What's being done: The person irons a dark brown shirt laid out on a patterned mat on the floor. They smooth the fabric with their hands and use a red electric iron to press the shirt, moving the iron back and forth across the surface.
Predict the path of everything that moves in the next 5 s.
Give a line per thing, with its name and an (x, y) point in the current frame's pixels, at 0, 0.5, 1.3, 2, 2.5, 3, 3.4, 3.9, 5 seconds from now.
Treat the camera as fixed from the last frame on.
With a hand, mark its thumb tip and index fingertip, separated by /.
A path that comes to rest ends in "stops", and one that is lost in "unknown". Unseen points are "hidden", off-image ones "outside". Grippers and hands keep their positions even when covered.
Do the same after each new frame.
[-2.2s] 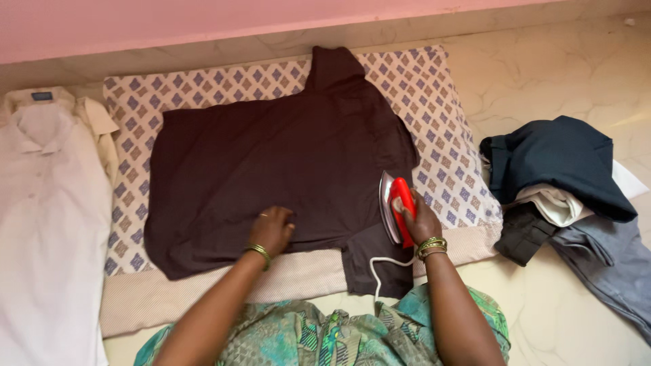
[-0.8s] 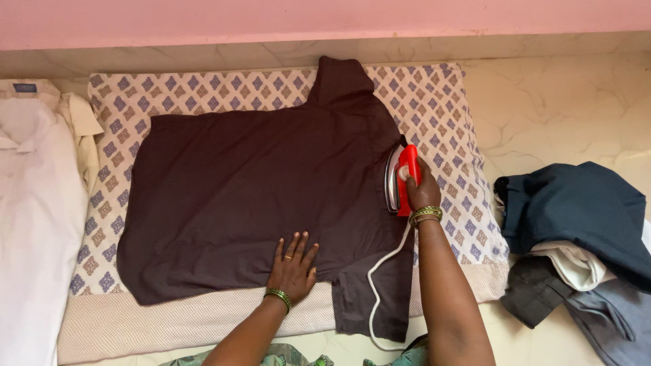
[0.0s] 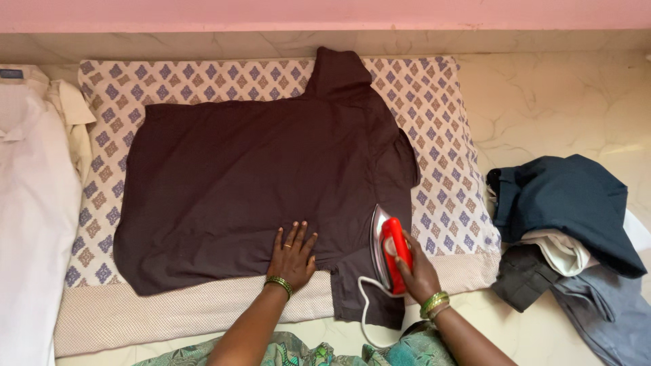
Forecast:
red electric iron: (391, 250) (381, 221) (345, 209) (322, 128) (321, 141) (311, 196) (297, 181) (294, 142) (241, 218)
left hand: (313, 257)/(314, 232) (313, 258)/(314, 233) (313, 259)/(315, 233) (314, 261)/(315, 236) (314, 260)/(314, 235) (290, 226)/(289, 217) (170, 266)/(158, 239) stops
right hand: (396, 259)/(406, 232) (389, 226)/(398, 201) (354, 216)/(358, 191) (322, 120)/(334, 101) (323, 136)/(334, 114) (316, 197)/(319, 170) (303, 180)/(308, 152) (297, 135)/(307, 114) (247, 220)/(247, 189)

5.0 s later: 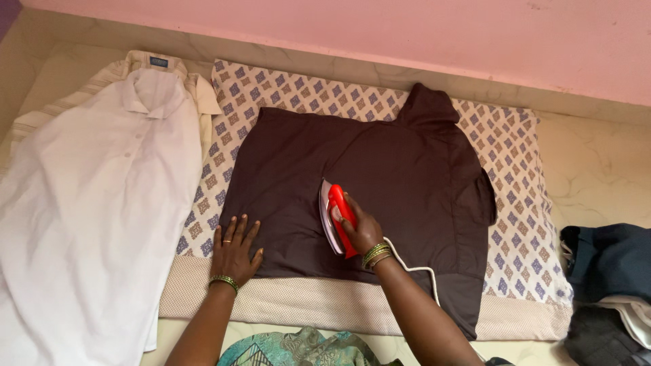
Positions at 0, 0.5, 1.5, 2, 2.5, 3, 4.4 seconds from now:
red electric iron: (338, 218) (342, 190) (333, 163) (319, 197) (312, 195) (318, 155) (299, 226)
right hand: (344, 221)/(348, 192) (346, 188)/(357, 165) (335, 156)/(348, 135) (325, 197)/(329, 168) (317, 196)/(326, 168) (319, 147)/(332, 126) (305, 229)/(307, 198)

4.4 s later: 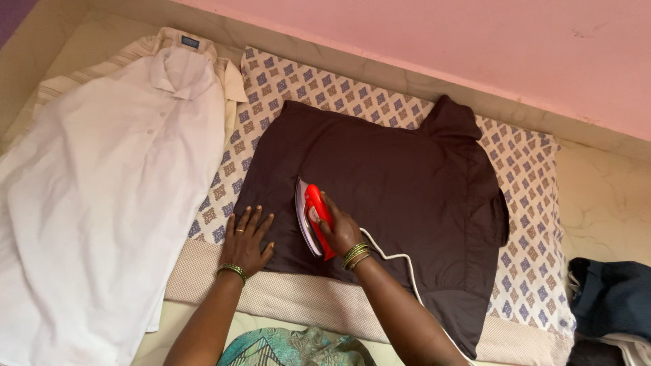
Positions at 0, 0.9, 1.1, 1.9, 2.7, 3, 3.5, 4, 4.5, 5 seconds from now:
red electric iron: (314, 219) (310, 147) (307, 139) (301, 163) (297, 151) (295, 182) (278, 173) (271, 185) (266, 233) (280, 266)
left hand: (271, 244)/(270, 214) (273, 245)/(270, 214) (272, 245)/(269, 214) (273, 247)/(267, 215) (274, 247)/(267, 214) (273, 246)/(267, 214) (275, 247)/(266, 211) (244, 225)/(225, 203) (241, 248)/(229, 236) (241, 247)/(238, 247)
right hand: (320, 223)/(325, 193) (313, 140)/(323, 118) (309, 129)/(320, 108) (305, 160)/(308, 132) (298, 145)/(305, 119) (300, 177)/(302, 151) (282, 168)/(288, 142) (274, 183)/(278, 155) (269, 231)/(269, 199) (285, 270)/(279, 235)

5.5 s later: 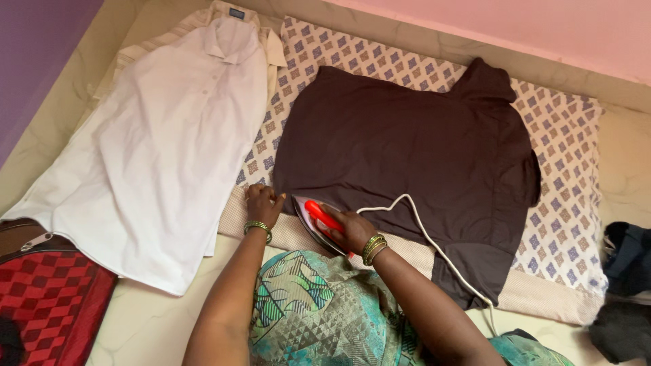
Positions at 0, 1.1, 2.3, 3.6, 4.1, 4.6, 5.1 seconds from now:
red electric iron: (323, 225) (359, 203) (364, 219) (443, 245) (509, 258) (579, 258) (631, 281)
left hand: (283, 197)/(273, 200) (285, 209)/(277, 214) (278, 207)/(274, 209) (283, 204)/(274, 191) (398, 245)/(403, 232) (444, 286)/(448, 279) (446, 288)/(449, 282)
right hand: (330, 232)/(323, 204) (371, 209)/(366, 188) (374, 221)/(371, 207) (459, 257)/(457, 238) (522, 267)/(526, 254) (587, 271)/(604, 260) (632, 299)/outside

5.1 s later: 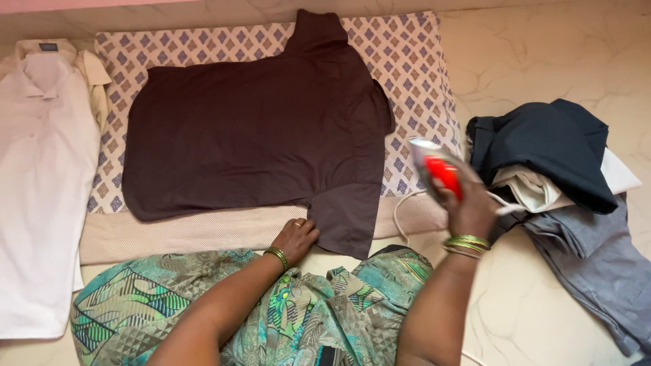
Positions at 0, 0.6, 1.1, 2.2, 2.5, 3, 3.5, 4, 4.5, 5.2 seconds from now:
red electric iron: (437, 173) (336, 192) (343, 205) (362, 203) (359, 177) (317, 201) (348, 170) (355, 168) (323, 179) (366, 152)
left hand: (310, 240)/(315, 233) (307, 244)/(315, 237) (304, 241)/(308, 238) (294, 244)/(309, 228) (304, 249)/(309, 230) (304, 242)/(308, 236) (302, 240)/(307, 234) (309, 243)/(309, 235) (308, 219)/(305, 199) (299, 220)/(304, 197)
right hand: (443, 189)/(455, 167) (348, 190)/(345, 176) (349, 210)/(351, 191) (366, 208)/(374, 193) (370, 176)/(374, 164) (320, 205)/(320, 179) (360, 171)/(358, 153) (364, 173)/(367, 150) (335, 193)/(333, 162) (372, 168)/(382, 140)

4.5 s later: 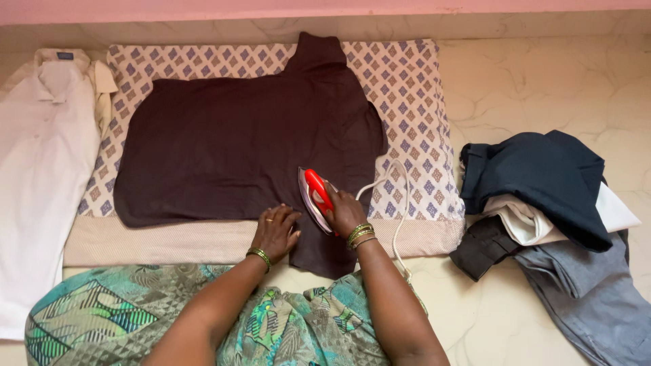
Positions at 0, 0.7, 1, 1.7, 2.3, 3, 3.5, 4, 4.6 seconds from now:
red electric iron: (317, 197) (362, 174) (317, 179) (325, 123) (343, 127) (356, 159) (358, 135) (359, 160) (349, 201)
left hand: (300, 236)/(299, 216) (291, 236)/(298, 213) (288, 238)/(298, 214) (289, 238)/(300, 216) (287, 237)/(298, 216) (286, 237)/(298, 216) (285, 236)/(297, 216) (288, 232)/(301, 211) (264, 231)/(266, 203)
right hand: (329, 212)/(328, 181) (367, 190)/(379, 163) (330, 195)/(330, 169) (334, 134)/(331, 113) (350, 136)/(349, 115) (364, 173)/(366, 150) (364, 147)/(364, 124) (365, 171)/(368, 149) (359, 213)/(367, 186)

